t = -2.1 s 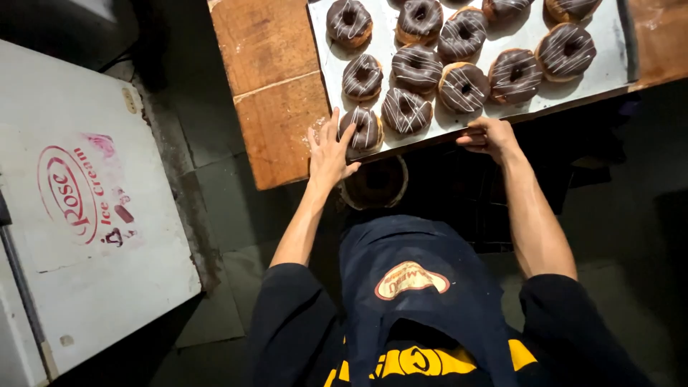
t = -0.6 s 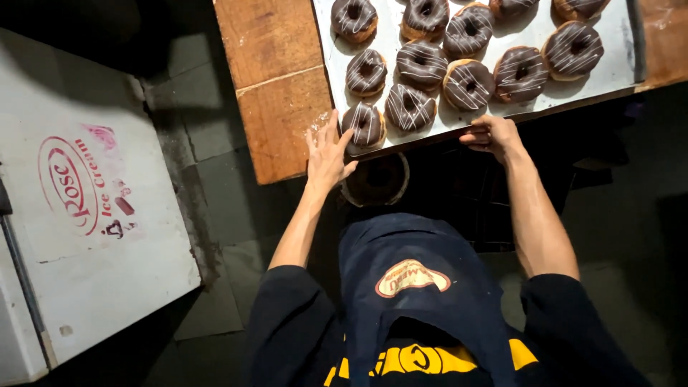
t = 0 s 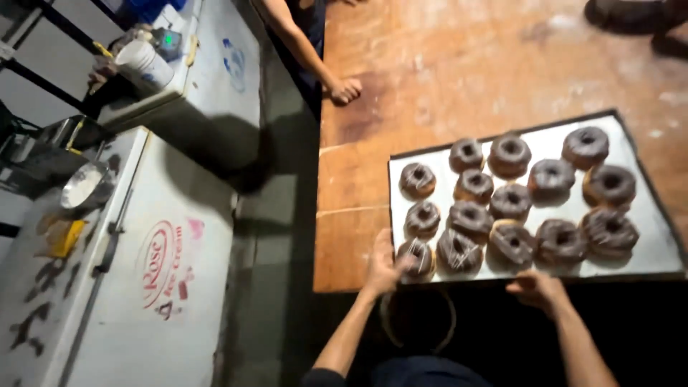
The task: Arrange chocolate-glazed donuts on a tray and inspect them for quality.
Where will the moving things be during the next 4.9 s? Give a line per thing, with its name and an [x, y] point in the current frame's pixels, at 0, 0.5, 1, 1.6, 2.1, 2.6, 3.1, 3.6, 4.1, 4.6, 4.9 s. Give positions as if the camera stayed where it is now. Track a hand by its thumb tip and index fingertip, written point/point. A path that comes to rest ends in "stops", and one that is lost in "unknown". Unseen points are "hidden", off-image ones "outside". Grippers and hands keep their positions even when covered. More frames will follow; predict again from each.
left hand: [414, 268]/[394, 232] [367, 236]/[382, 229] [351, 234]/[381, 226] [355, 240]/[384, 233] [359, 248]/[382, 244] [365, 245]/[377, 239] [369, 257]/[379, 253] [412, 283]/[404, 245] [408, 301]/[410, 254] stops
right hand: [521, 274]/[514, 278] [513, 267]/[505, 273] [517, 280]/[511, 285] [522, 273]/[515, 278] [523, 267]/[514, 272] [520, 260]/[515, 267] [515, 266]/[506, 267] [524, 278]/[519, 283] [521, 285]/[513, 290] stops

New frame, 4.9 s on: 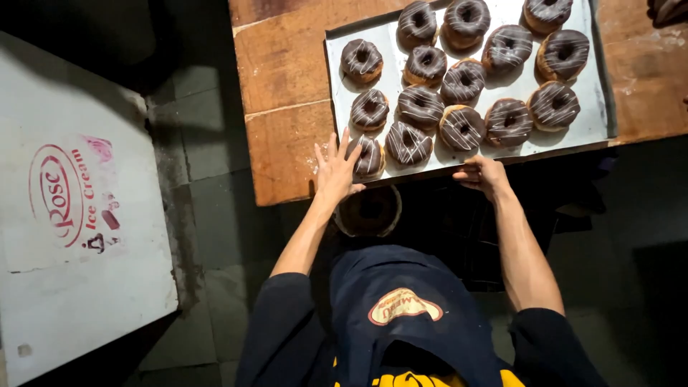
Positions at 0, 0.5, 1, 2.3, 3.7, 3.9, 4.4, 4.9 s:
left hand: [362, 191]/[360, 145] [362, 191]/[360, 147] [362, 193]/[357, 154] [365, 186]/[353, 183] [364, 181]/[355, 187] [361, 186]/[354, 189] [382, 194]/[372, 189] [348, 172]/[334, 173]
right hand: [469, 159]/[462, 165] [473, 156]/[465, 161] [472, 155]/[464, 161] [474, 149]/[466, 155] [478, 145]/[469, 153] [477, 145]/[469, 152] [493, 143]/[484, 144] [474, 144]/[465, 150]

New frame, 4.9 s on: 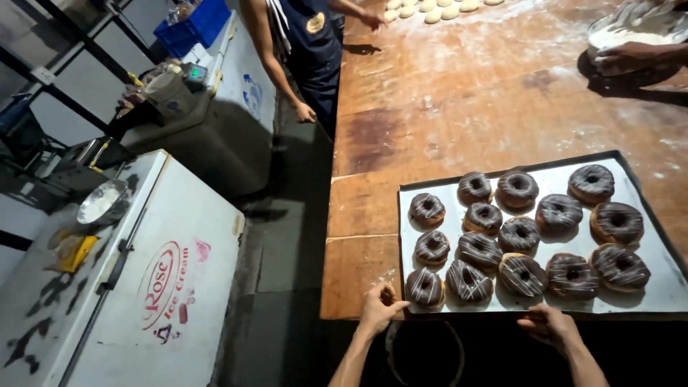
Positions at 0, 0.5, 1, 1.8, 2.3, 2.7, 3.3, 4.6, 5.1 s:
left hand: [407, 302]/[394, 299] [407, 306]/[406, 305] [399, 300]/[403, 301] [408, 333]/[405, 318] [415, 340]/[404, 326] [410, 334]/[409, 325] [417, 341]/[400, 326] [407, 322]/[408, 318] [410, 331]/[407, 319]

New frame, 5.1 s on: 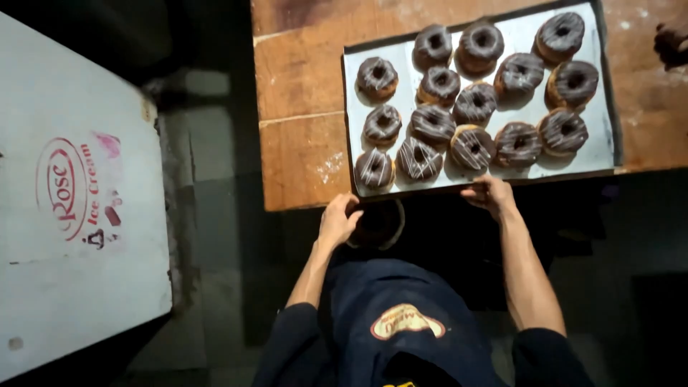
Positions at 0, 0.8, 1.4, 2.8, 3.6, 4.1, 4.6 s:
left hand: [360, 213]/[356, 202] [414, 177]/[413, 175] [410, 189]/[419, 170] [404, 197]/[417, 167] [407, 187]/[423, 158] [407, 189]/[422, 159] [410, 194]/[421, 161]

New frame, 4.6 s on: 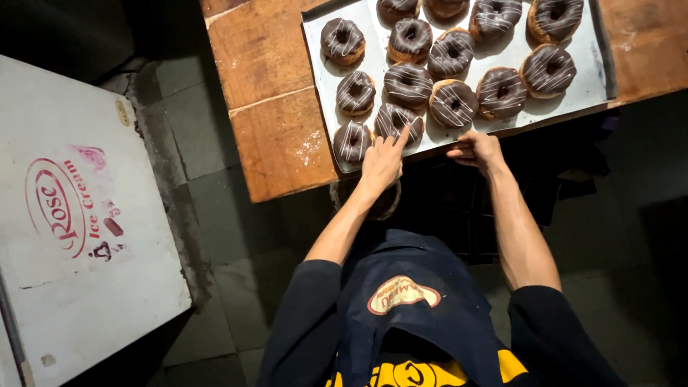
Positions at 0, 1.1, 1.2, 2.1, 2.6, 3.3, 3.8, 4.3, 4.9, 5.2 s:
left hand: [398, 160]/[406, 124] [397, 159]/[406, 123] [397, 159]/[406, 123] [397, 160]/[407, 122] [399, 153]/[409, 119] [399, 144]/[410, 121] [402, 166]/[395, 162] [385, 172]/[381, 174] [384, 175]/[376, 185] [391, 179]/[379, 187]

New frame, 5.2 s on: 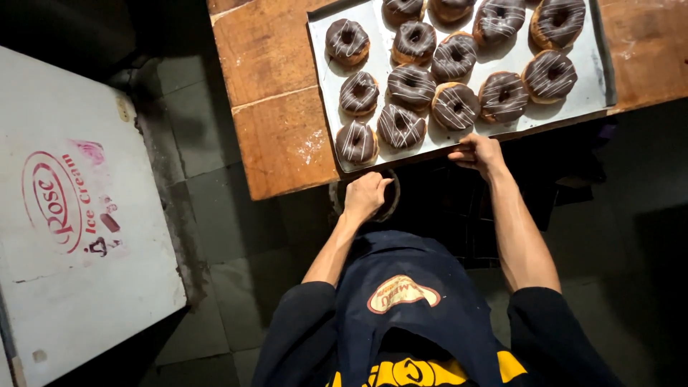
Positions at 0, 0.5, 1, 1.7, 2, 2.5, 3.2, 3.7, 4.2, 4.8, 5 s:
left hand: [390, 179]/[379, 187] [392, 193]/[383, 192] [368, 189]/[354, 189] [338, 169]/[349, 179] [339, 171]/[353, 175] [360, 185]/[359, 187] [366, 190]/[355, 195] [352, 175]/[357, 195] [362, 176]/[340, 147] [364, 160]/[369, 117] [364, 158]/[370, 116]

